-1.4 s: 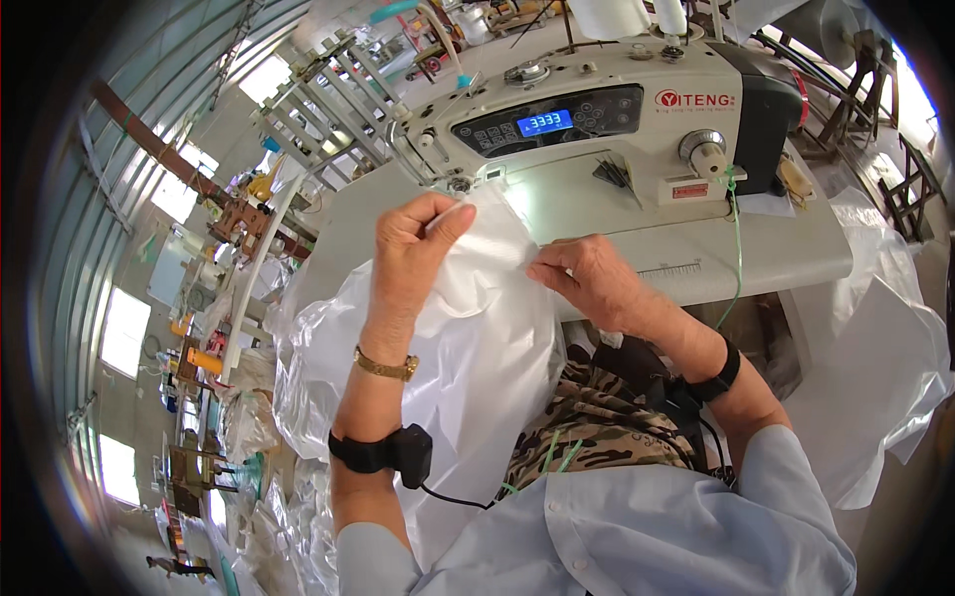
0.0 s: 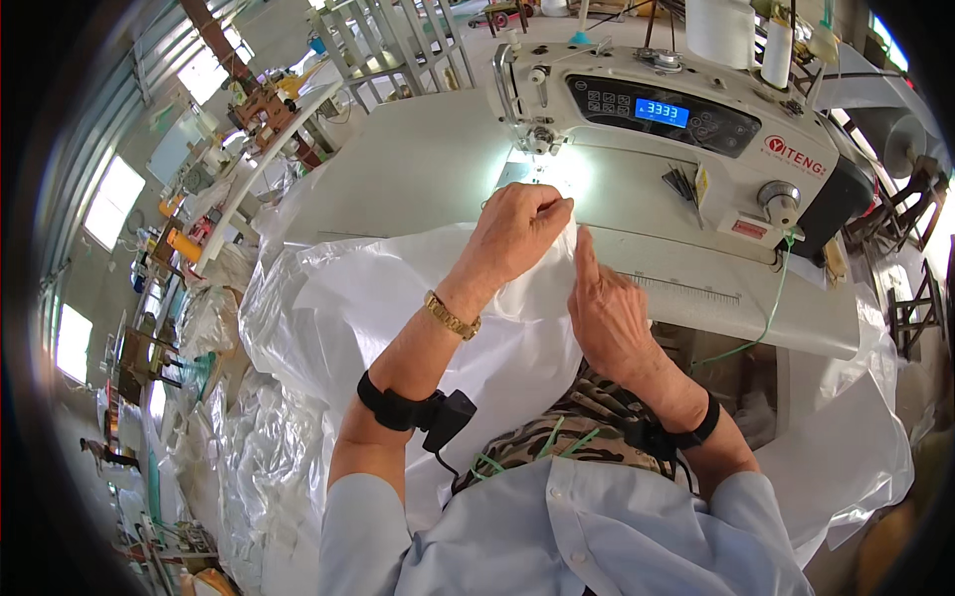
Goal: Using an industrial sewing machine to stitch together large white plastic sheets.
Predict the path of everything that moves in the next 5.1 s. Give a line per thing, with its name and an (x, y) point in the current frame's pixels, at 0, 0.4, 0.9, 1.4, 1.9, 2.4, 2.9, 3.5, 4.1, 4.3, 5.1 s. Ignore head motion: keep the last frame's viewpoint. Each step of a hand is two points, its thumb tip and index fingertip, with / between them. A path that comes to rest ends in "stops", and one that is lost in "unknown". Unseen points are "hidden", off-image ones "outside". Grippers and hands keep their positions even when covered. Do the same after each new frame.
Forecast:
large white plastic sheet: (410, 335) (443, 347) (412, 323) (413, 299) (400, 295) (403, 292) (400, 281) (395, 274) stops
left hand: (572, 204)/(540, 223) (562, 206)/(537, 217) (540, 179)/(530, 191) (539, 191)/(530, 194) (543, 215)/(534, 210) (530, 235)/(532, 198) (523, 220)/(530, 197) (529, 208)/(529, 191) (526, 207)/(528, 195) (522, 219)/(525, 208) (528, 198)/(524, 188)
right hand: (579, 292)/(584, 231) (546, 235)/(549, 267) (553, 229)/(556, 188) (554, 205)/(546, 197) (550, 212)/(546, 200) (540, 212)/(542, 202) (544, 208)/(548, 200) (552, 181)/(562, 173) (549, 163)/(565, 151) stops

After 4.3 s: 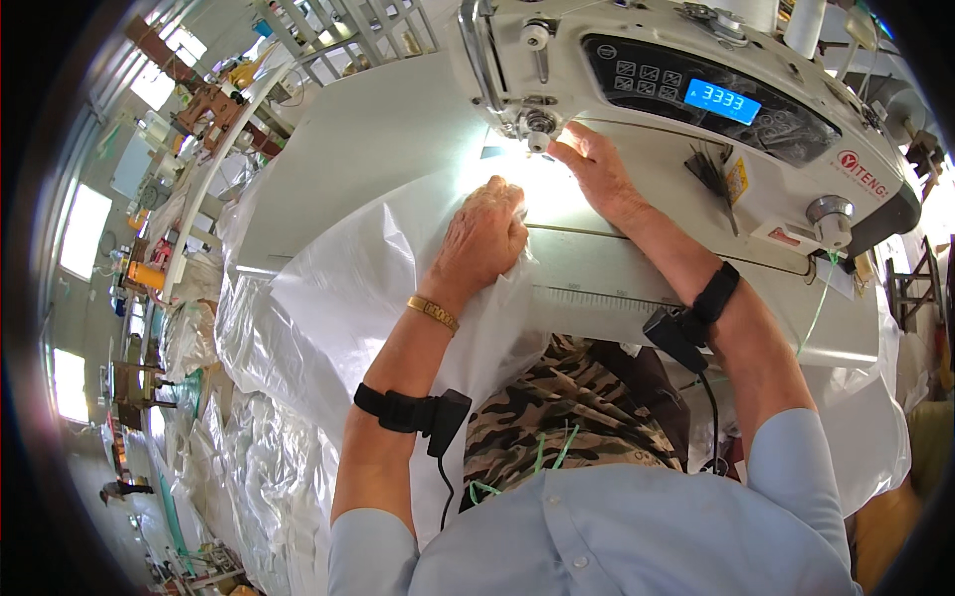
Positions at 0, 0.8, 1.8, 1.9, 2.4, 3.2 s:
large white plastic sheet: (366, 310) (360, 302) (396, 351) (396, 350) (397, 350) (444, 358)
left hand: (511, 223)/(513, 208) (516, 193)/(508, 179) (440, 237)/(432, 194) (440, 238)/(431, 195) (439, 236)/(430, 195) (418, 230)/(415, 207)
right hand: (541, 146)/(557, 125) (535, 146)/(555, 123) (447, 403)/(438, 386) (455, 407)/(449, 390) (462, 370)/(472, 347) (637, 402)/(615, 392)

